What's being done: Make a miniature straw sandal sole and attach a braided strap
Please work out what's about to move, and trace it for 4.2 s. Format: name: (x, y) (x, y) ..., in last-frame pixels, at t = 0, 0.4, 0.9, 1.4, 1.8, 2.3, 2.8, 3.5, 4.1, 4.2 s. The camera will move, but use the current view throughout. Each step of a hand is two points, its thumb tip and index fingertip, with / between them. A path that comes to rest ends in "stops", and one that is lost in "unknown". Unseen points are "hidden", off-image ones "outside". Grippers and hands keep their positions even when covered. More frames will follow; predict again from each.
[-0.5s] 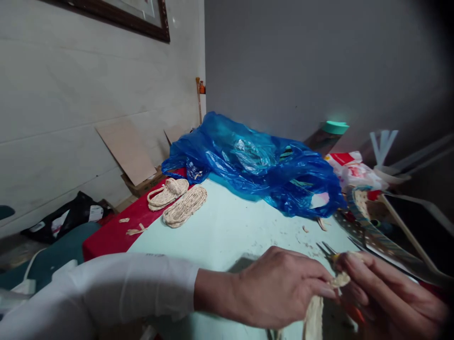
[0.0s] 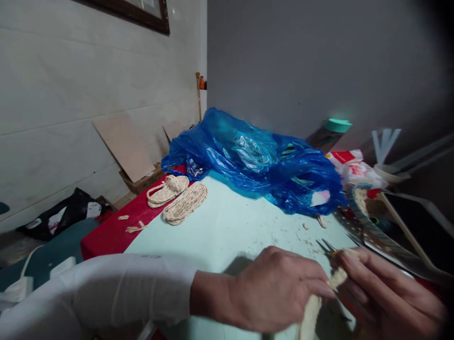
braided straw strap: (331, 285) (319, 256) (313, 251) (322, 249) (322, 244) (329, 250) (305, 247) (332, 277) (346, 269) (349, 268)
left hand: (320, 290)/(328, 314) (322, 258)/(328, 261) (315, 253)/(308, 247) (309, 259)/(300, 260) (316, 285)/(329, 303) (329, 253)/(321, 261) (308, 245)/(294, 259) (343, 285)/(325, 298) (348, 280)/(341, 303) (347, 279)/(340, 301)

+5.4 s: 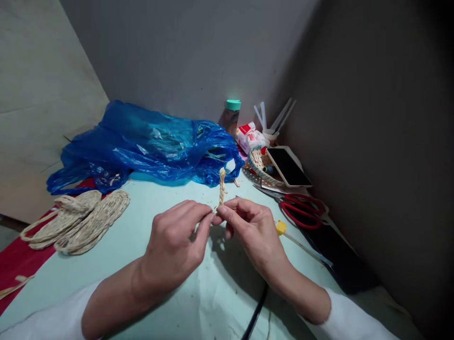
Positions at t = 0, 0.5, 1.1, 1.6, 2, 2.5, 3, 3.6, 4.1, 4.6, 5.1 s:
braided straw strap: (221, 196) (225, 193) (213, 206) (209, 202) (207, 206) (231, 216) (220, 206) (223, 203) (228, 190) (220, 198) (216, 198)
left hand: (211, 217)/(214, 225) (230, 239)/(229, 246) (214, 213)/(208, 230) (211, 211)/(212, 225) (210, 213)/(201, 228) (231, 224)/(229, 243) (219, 211)/(219, 211) (214, 211)/(215, 221) (223, 227)/(225, 227) (222, 207)/(223, 214) (216, 207)/(214, 222)
right hand: (218, 206)/(217, 219) (224, 202)/(224, 215) (218, 218)/(218, 214) (215, 239)/(204, 240) (222, 206)/(224, 218) (234, 191)/(233, 210) (224, 205)/(222, 208) (219, 212)/(224, 229) (221, 208)/(225, 219) (221, 206)/(223, 209) (222, 219)/(222, 225)

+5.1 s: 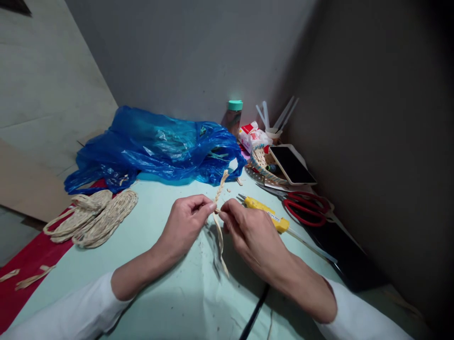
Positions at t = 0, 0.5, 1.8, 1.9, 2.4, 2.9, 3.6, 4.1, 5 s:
braided straw strap: (218, 195) (220, 195) (222, 199) (222, 199) (233, 189) (236, 183) (217, 191) (225, 187) (220, 191)
left hand: (218, 204)/(216, 218) (221, 206)/(219, 213) (222, 207)/(226, 205) (220, 207)/(222, 198) (212, 204)/(214, 215) (231, 224)/(225, 235) (214, 204)/(213, 215) (223, 206)/(221, 215) (213, 204)/(217, 205)
right hand: (224, 215)/(224, 221) (209, 238)/(212, 249) (215, 211)/(218, 221) (216, 209)/(221, 222) (225, 200)/(223, 220) (229, 197)/(225, 210) (224, 213)/(222, 217) (218, 234)/(209, 238) (217, 209)/(221, 225)

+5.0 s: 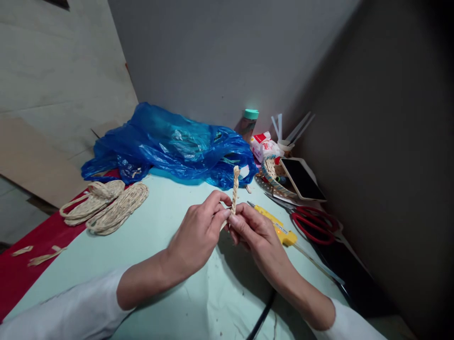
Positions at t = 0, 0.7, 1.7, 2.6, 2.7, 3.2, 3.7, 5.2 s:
braided straw strap: (235, 195) (248, 193) (227, 196) (254, 214) (257, 215) (240, 193) (242, 195) (239, 199)
left hand: (227, 207)/(230, 209) (238, 223)/(234, 236) (233, 213)/(228, 222) (243, 226)/(241, 243) (245, 228)/(243, 246) (230, 205)/(228, 220) (230, 205)/(231, 209) (232, 215)/(229, 225)
right hand: (230, 213)/(232, 229) (243, 205)/(238, 211) (225, 244)/(215, 242) (269, 190)/(273, 207) (270, 190)/(276, 207) (230, 214)/(229, 218) (233, 209)/(235, 224) (232, 219)/(234, 214)

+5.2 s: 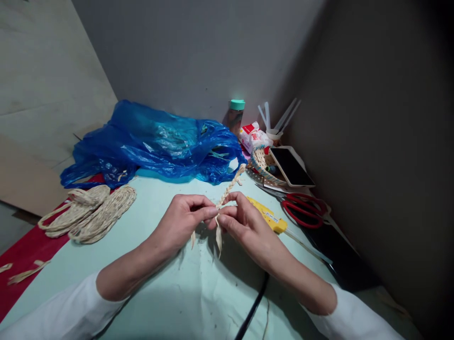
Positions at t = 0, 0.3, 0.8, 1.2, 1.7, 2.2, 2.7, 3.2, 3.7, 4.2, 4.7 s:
braided straw strap: (226, 193) (220, 184) (220, 186) (237, 207) (240, 207) (222, 185) (236, 181) (225, 181) (214, 183) (215, 183) (222, 180)
left hand: (220, 210)/(218, 220) (218, 203)/(215, 213) (221, 213)/(221, 216) (236, 224)/(233, 234) (236, 225)/(235, 235) (220, 206)/(216, 203) (215, 208)/(215, 216) (226, 215)/(226, 223) (222, 205)/(216, 218) (218, 205)/(211, 220) (221, 202)/(216, 212)
right hand: (220, 214)/(222, 208) (225, 212)/(224, 220) (216, 225)/(212, 235) (240, 183)/(239, 198) (246, 181)/(243, 197) (217, 210)/(222, 220) (226, 202)/(231, 212) (227, 197)/(233, 209) (224, 209)/(220, 216) (221, 224)/(218, 236) (219, 207)/(219, 211)

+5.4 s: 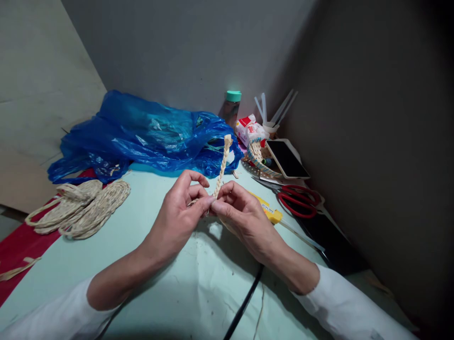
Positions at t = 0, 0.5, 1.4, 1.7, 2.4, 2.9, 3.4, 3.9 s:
braided straw strap: (222, 170) (230, 171) (234, 169) (218, 176) (214, 170) (224, 171) (248, 188) (255, 182)
left hand: (216, 196)/(208, 189) (214, 202)/(214, 210) (222, 207)/(224, 208) (217, 199)/(218, 207) (211, 196)/(214, 204) (215, 196)/(209, 212) (221, 212)/(227, 221) (216, 200)/(223, 213)
right hand: (212, 203)/(219, 202) (219, 197)/(228, 202) (223, 196)/(233, 198) (216, 207)/(218, 203) (218, 208)/(215, 214) (214, 200)/(215, 212) (240, 179)/(235, 196) (248, 173)/(241, 189)

